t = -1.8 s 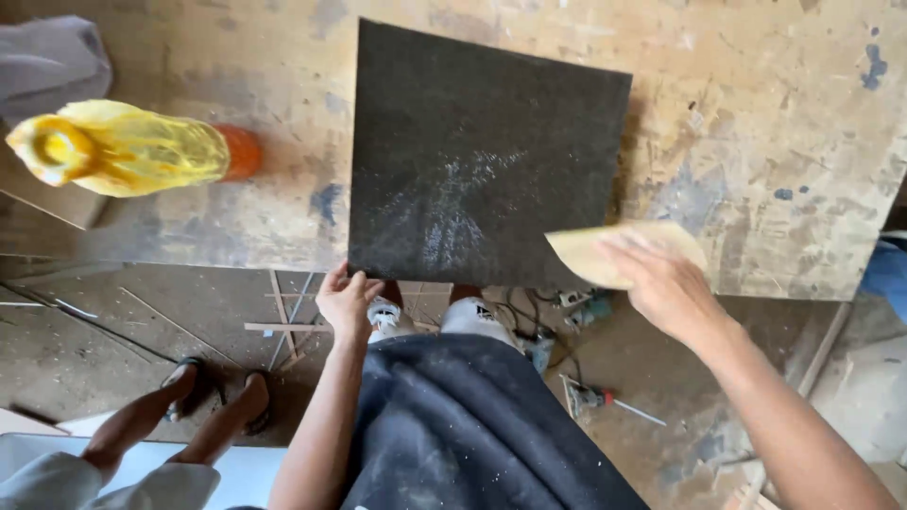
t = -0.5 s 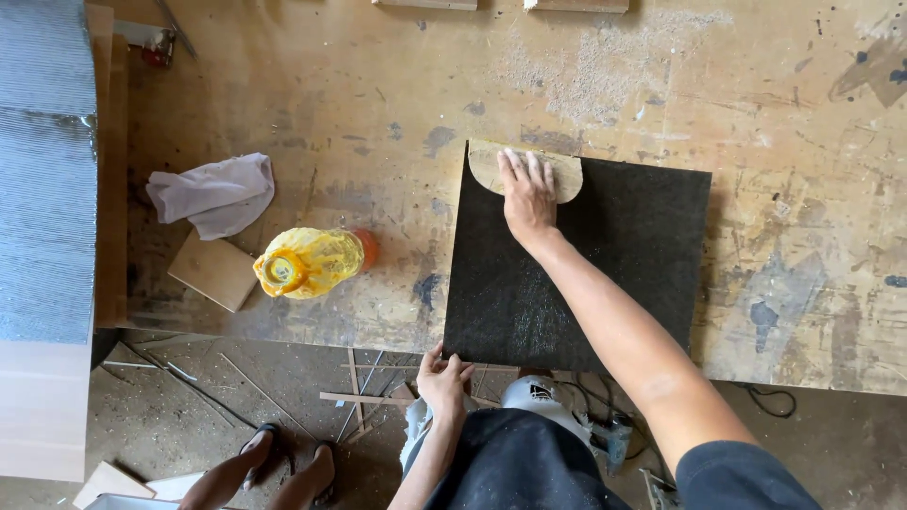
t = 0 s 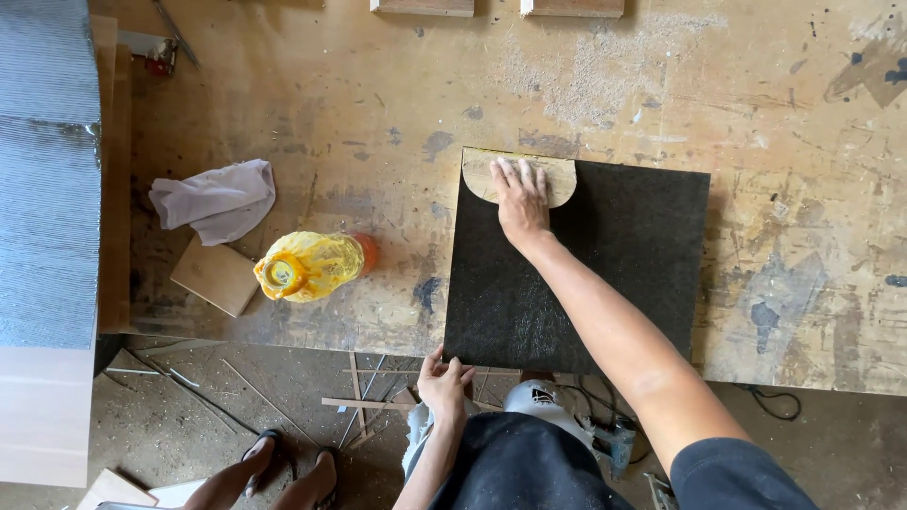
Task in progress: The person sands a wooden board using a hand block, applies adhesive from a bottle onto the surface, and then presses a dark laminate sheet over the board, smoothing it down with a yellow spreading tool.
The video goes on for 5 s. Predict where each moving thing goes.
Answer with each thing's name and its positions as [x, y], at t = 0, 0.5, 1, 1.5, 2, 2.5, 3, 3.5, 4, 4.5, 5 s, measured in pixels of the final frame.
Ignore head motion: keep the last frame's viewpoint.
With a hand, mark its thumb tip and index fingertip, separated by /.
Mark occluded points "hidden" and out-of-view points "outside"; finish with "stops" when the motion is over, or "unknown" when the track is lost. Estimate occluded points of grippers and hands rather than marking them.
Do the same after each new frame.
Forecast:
rounded wooden glue spreader: [519, 177] [515, 189] [522, 175] [517, 176] [515, 178] [516, 174] [505, 237] [495, 307] [483, 345] [515, 386] [585, 188]
left hand: [456, 361]/[444, 346] [456, 359]/[444, 344] [456, 360]/[443, 345] [456, 359]/[444, 345] [456, 360]/[444, 344] [455, 358]/[442, 343] [454, 359]/[441, 342] [427, 322]/[427, 321] [451, 274]/[444, 258] [449, 270]/[446, 257] [447, 280]/[444, 269]
right hand: [511, 189]/[494, 159] [510, 203]/[490, 170] [515, 185]/[497, 158] [507, 186]/[491, 157] [510, 191]/[489, 160] [512, 185]/[487, 167] [501, 253]/[479, 234] [490, 323]/[467, 303] [465, 363]/[453, 354] [507, 382]/[500, 383] [580, 203]/[557, 181]

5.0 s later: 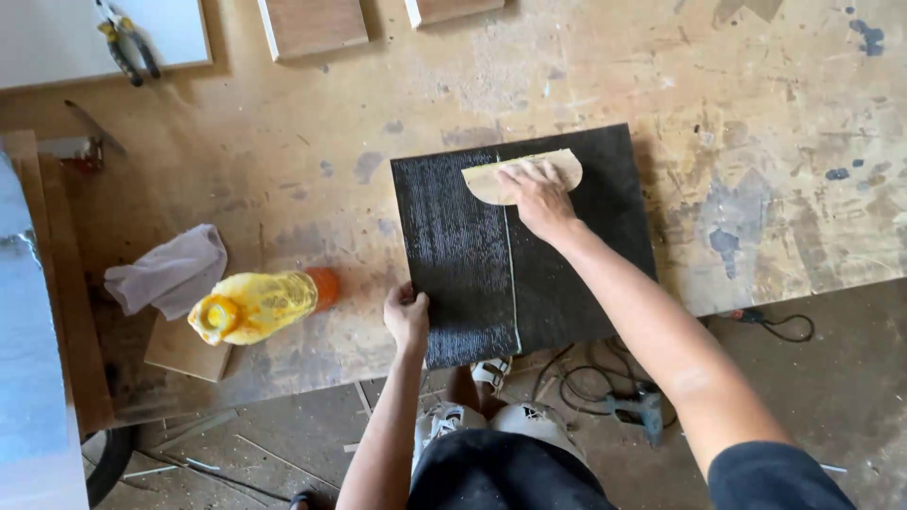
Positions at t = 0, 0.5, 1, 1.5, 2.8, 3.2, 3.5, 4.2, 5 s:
rounded wooden glue spreader: [522, 176] [519, 166] [520, 170] [531, 232] [609, 241] [582, 165] [581, 159] [582, 168] [612, 276]
right hand: [521, 190]/[494, 176] [518, 178]/[494, 164] [518, 184]/[495, 167] [535, 246]/[503, 235] [613, 256]/[582, 238] [577, 179]/[556, 161] [574, 172]/[556, 155] [580, 181]/[555, 166] [617, 295]/[585, 277]

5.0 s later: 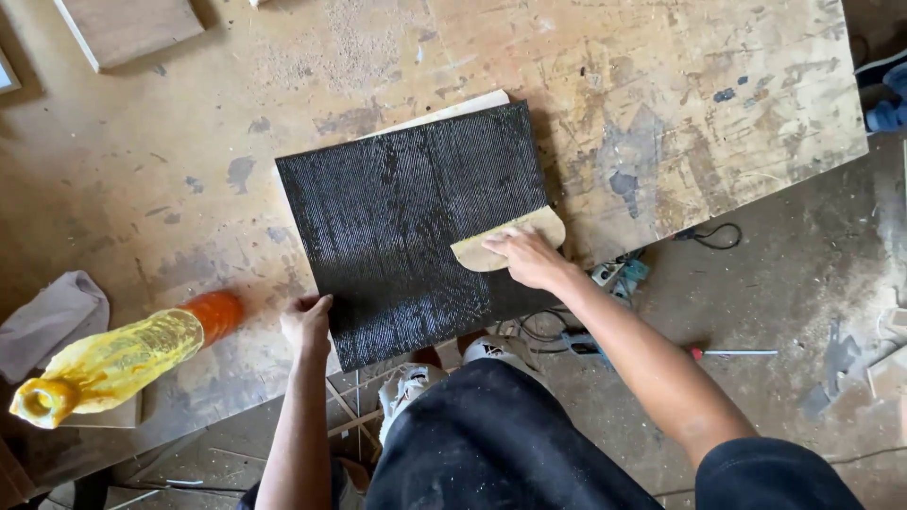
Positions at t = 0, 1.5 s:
rounded wooden glue spreader: [509, 238] [786, 321]
right hand: [515, 256]/[484, 243] [779, 352]/[785, 303]

